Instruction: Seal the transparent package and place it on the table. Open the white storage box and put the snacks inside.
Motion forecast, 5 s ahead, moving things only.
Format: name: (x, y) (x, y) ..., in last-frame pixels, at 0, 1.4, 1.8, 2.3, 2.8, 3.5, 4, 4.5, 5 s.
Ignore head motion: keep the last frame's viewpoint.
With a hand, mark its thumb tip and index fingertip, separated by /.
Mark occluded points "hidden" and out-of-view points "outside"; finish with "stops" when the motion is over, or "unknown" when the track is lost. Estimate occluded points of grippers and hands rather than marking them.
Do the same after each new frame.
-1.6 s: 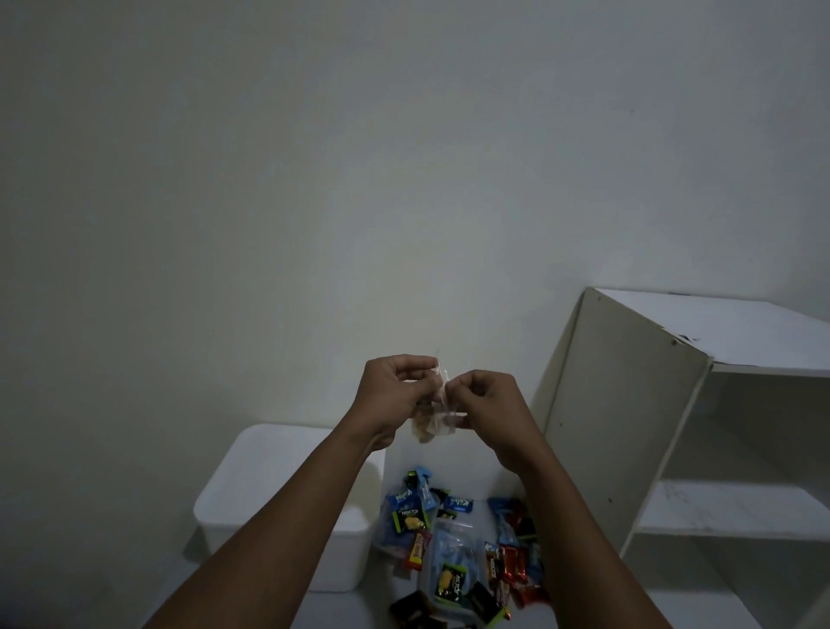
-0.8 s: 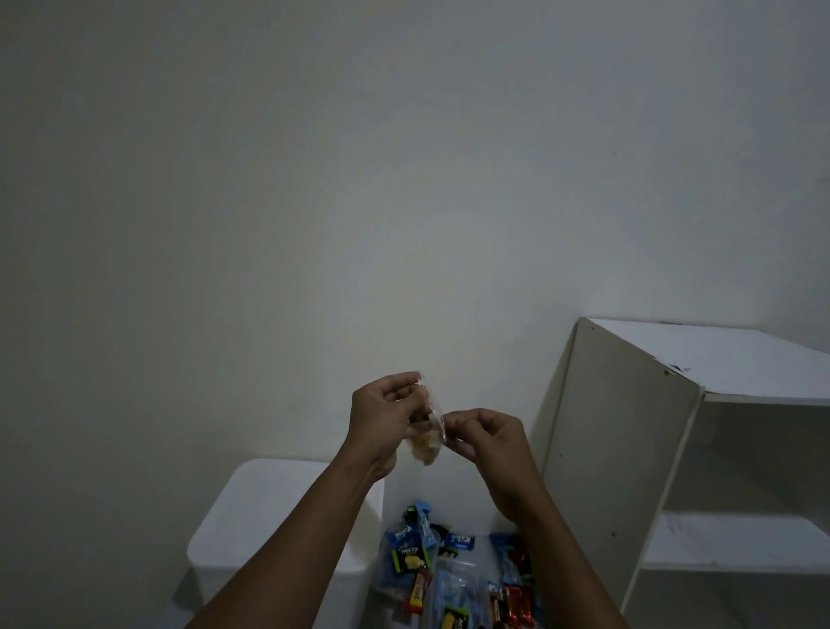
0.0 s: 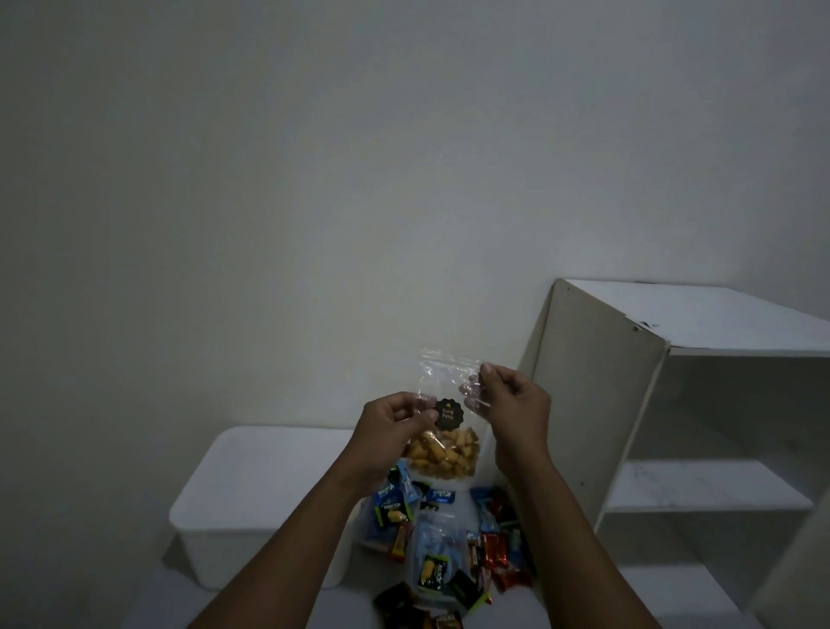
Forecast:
clear bag of golden snacks: (446, 428) outside outside hidden hidden hidden hidden hidden hidden
white box lid: (266, 477) (266, 477) (266, 477) (266, 477) (266, 477) (282, 477) (273, 463) (274, 471) (282, 456)
left hand: (432, 414)/(435, 403) outside outside (345, 539)/(319, 520) (203, 553)/(150, 508) (202, 536)/(192, 508) (157, 526)/(165, 503) (195, 489)/(190, 469) (198, 492)/(190, 453)
right hand: (486, 368)/(478, 370) outside outside (375, 517)/(373, 490) (198, 527)/(214, 498) (182, 518)/(214, 494) (174, 494)/(202, 477) (276, 463)/(315, 446) (322, 474)/(359, 461)

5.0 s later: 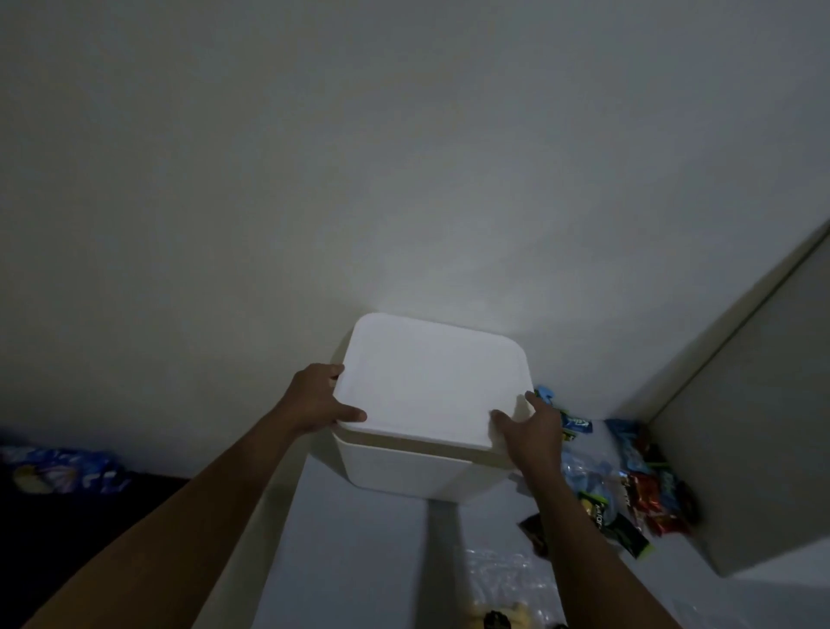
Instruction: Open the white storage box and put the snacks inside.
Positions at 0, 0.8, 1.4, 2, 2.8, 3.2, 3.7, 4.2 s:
white box lid: (434, 381) (357, 617) outside outside stops
clear bag of yellow sticks: (502, 613) (502, 613) (502, 613) (502, 613) (481, 626) (515, 604) (565, 530) (492, 373)
clear bag of orange snacks: outside outside outside outside outside outside (619, 486) (548, 369)
left hand: (365, 420)/(343, 371) outside/(233, 625) outside outside/(370, 589) outside/(534, 583) outside/(532, 577) (604, 544)/(562, 495) (509, 379)/(459, 328)
right hand: (491, 411)/(526, 398) outside outside outside outside/(584, 613) outside/(590, 591) (629, 519)/(651, 458) (577, 357)/(592, 331)

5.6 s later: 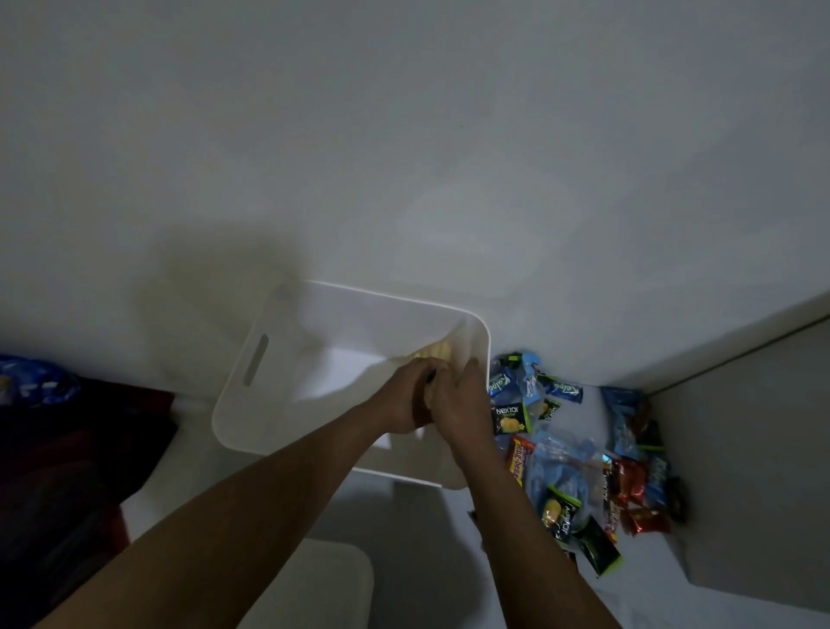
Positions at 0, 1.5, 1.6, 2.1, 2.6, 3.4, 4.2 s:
clear bag of golden snacks: hidden outside outside outside outside (491, 436) hidden
clear bag of yellow sticks: (432, 354) (421, 379) stops
clear bag of dark snacks: hidden outside outside outside outside (419, 413) (410, 447)
left hand: (449, 406)/(443, 381) outside outside outside outside (402, 386)/(404, 382) (423, 421)/(425, 435)
right hand: (451, 366)/(454, 365) outside outside outside outside (511, 408)/(524, 370) (430, 440)/(441, 421)

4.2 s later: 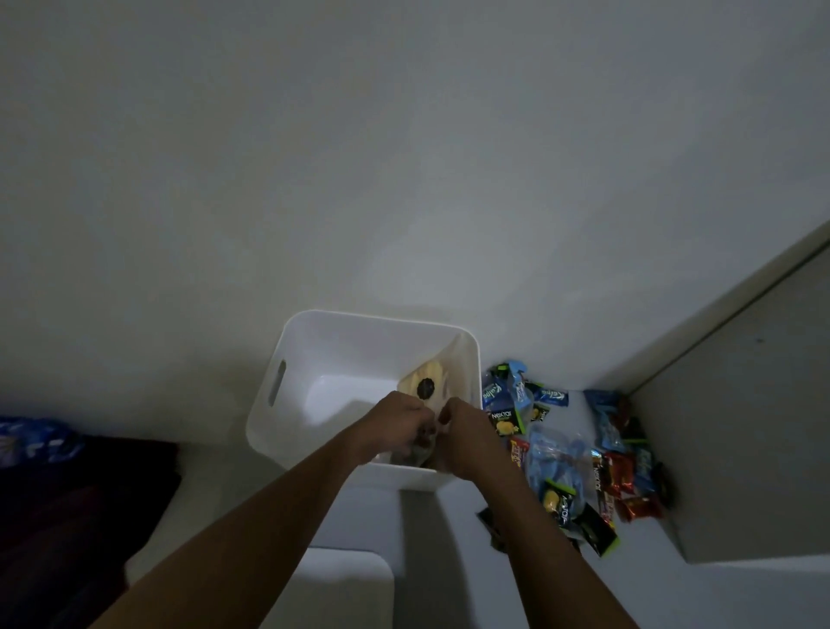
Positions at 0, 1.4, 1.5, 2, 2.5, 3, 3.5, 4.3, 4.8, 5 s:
clear tub of light blue packets: (558, 473) (558, 473) (558, 473) (556, 476) (585, 460) (588, 456) (627, 429) (610, 474) (529, 617) outside
clear tub of red and blue packets: (459, 413) (459, 413) (459, 413) (467, 427) (490, 423) (502, 422) (515, 390) (497, 538) (440, 612) (426, 608)
left hand: (427, 420)/(430, 432) (585, 422)/(577, 403) (571, 437)/(558, 416) (516, 443)/(479, 404) (568, 448)/(517, 425) (543, 466)/(544, 415) (545, 445)/(555, 395) (569, 627)/(530, 558) outside outside
right hand: (435, 436)/(443, 420) (624, 480)/(615, 486) (633, 480)/(629, 498) (592, 481)/(603, 497) (606, 471)/(621, 456) (603, 487)/(614, 433) (644, 459)/(656, 420) (637, 520)/(654, 481) outside/(572, 628) outside

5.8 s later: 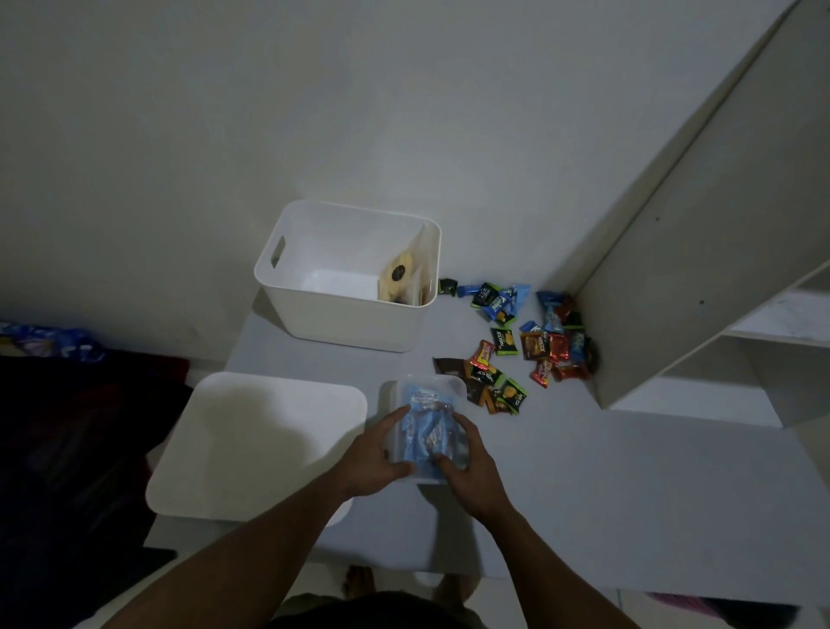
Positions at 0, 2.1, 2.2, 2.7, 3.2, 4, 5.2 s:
clear tub of light blue packets: (429, 427) (334, 278) (335, 281) (320, 279) stops
clear tub of red and blue packets: (393, 428) (338, 302) (339, 304) (329, 301) (333, 297) (338, 291) (338, 291)
bunch of black and green snack packets: (490, 383) (490, 383) (490, 383) (490, 383) (490, 383) (490, 383) (499, 349)
bunch of red and brown snack packets: (551, 351) (551, 351) (551, 351) (551, 351) (551, 351) (551, 351) (528, 348)
left hand: (420, 463)/(409, 404) (342, 266)/(341, 273) (322, 300)/(328, 259) (306, 266)/(303, 235) (313, 269)/(307, 239) (472, 336)/(471, 298) (512, 374)/(515, 336)
right hand: (434, 448)/(451, 413) (335, 308)/(354, 259) (336, 308)/(354, 260) (312, 306)/(341, 252) (327, 278)/(362, 236) (494, 344)/(522, 323) (512, 364)/(520, 327)

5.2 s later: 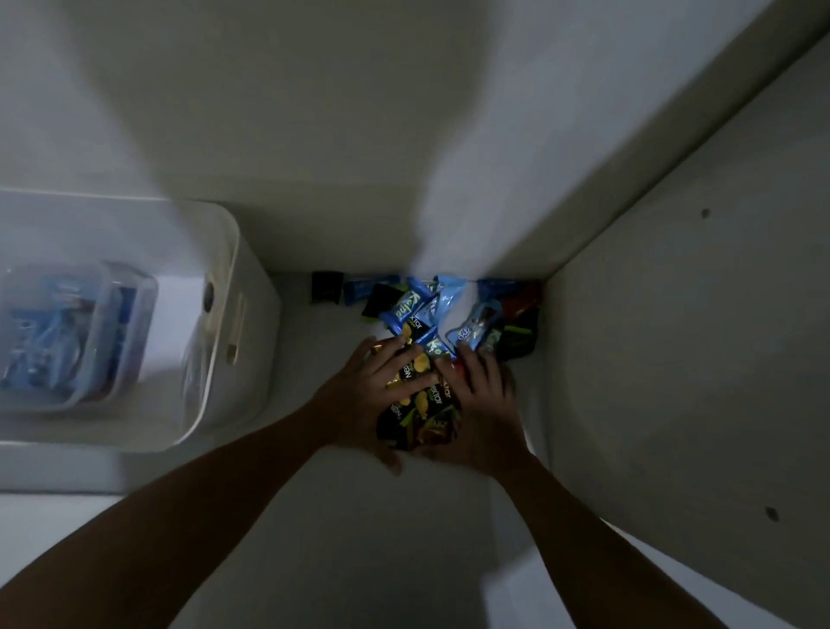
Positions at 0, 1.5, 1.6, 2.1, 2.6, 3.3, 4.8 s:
bunch of black and green snack packets: (405, 396) (367, 319) (317, 310) (33, 296) (126, 392) (144, 386) (144, 386)
bunch of red and brown snack packets: (447, 402) (480, 289) (459, 271) (131, 181) (171, 252) (167, 302) (167, 302)
left hand: (407, 468)/(430, 375) (386, 349)/(369, 337) (341, 350)/(321, 329) (42, 349)/(11, 355) (140, 381)/(118, 362) (95, 389)/(85, 363) (420, 385)/(384, 282)
right hand: (411, 443)/(440, 359) (446, 325)/(454, 283) (413, 315)/(422, 266) (8, 243)/(35, 234) (96, 274)/(133, 286) (26, 170)/(93, 213) (421, 363)/(481, 278)

